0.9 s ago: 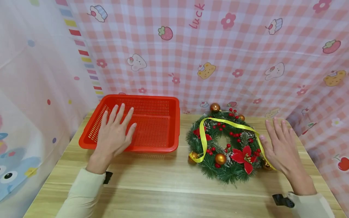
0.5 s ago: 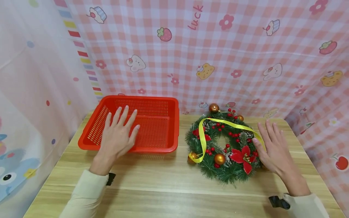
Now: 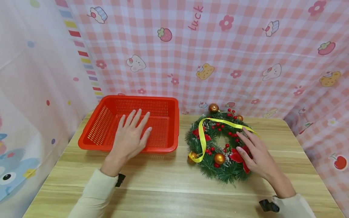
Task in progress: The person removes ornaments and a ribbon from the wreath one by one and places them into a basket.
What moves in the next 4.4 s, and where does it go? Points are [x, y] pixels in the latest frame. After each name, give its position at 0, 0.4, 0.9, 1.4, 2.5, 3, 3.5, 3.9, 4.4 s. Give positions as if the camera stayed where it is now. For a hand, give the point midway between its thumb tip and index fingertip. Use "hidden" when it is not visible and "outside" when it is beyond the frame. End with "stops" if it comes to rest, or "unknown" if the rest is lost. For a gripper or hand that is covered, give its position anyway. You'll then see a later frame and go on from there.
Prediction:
shiny gold ball ornament: [219, 159] [219, 159] [219, 159] [219, 159] [220, 151] [223, 141] [224, 141] [222, 135] [206, 128]
left hand: [150, 121] [163, 125] [191, 135] [216, 147] [223, 147] [224, 137] [225, 136] [224, 132] [209, 125]
right hand: [233, 139] [225, 145] [227, 143] [228, 145] stops

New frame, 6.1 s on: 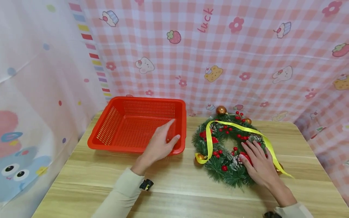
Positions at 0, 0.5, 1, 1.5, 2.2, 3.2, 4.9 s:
glittery gold ball ornament: hidden [201, 158] [201, 158] [201, 158] hidden [208, 163] [215, 163]
left hand: [176, 127] [187, 135] [186, 135] [186, 135] [221, 173] [211, 159] [216, 151]
right hand: [237, 148] [233, 146] [224, 147] [228, 152] stops

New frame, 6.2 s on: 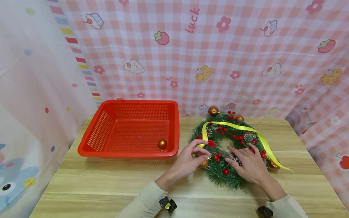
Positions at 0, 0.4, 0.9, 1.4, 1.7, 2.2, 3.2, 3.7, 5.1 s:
glittery gold ball ornament: [203, 163] [198, 159] [184, 150] [179, 147] [181, 148] [181, 157] [185, 164] [187, 170] [150, 143]
left hand: [206, 148] [201, 144] [188, 136] [181, 133] [181, 133] [185, 142] [193, 147] [198, 156] [159, 128]

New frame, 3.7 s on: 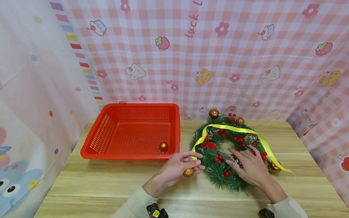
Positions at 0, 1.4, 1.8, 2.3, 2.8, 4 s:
glittery gold ball ornament: [188, 171] [152, 145] [155, 142] [159, 140] [147, 153] [147, 153]
left hand: [199, 157] [160, 130] [158, 129] [164, 131] [177, 136] [178, 136]
right hand: [224, 153] [224, 153] [224, 153] [224, 154] [224, 156] [199, 140]

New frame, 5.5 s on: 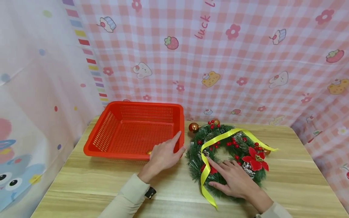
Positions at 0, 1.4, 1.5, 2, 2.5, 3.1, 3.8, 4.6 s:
green Christmas wreath: [227, 158] [227, 159] [226, 160] [226, 160] [231, 160] [234, 160] [233, 160] [231, 157]
shiny copper ball ornament: [194, 128] [193, 129] [193, 129] [190, 133] [189, 143] [191, 148] [191, 149] [194, 159]
right hand: [206, 167] [199, 141] [199, 141] [198, 146] [203, 156] [208, 152] [203, 151] [207, 156]

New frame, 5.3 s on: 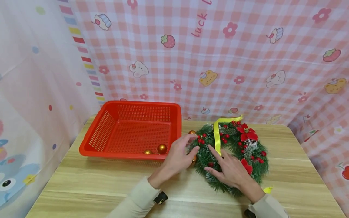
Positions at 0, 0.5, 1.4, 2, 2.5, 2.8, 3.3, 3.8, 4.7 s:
left hand: [196, 140] [199, 139] [195, 140] [194, 139] [194, 138] [194, 137] [194, 134] [196, 134] [197, 133]

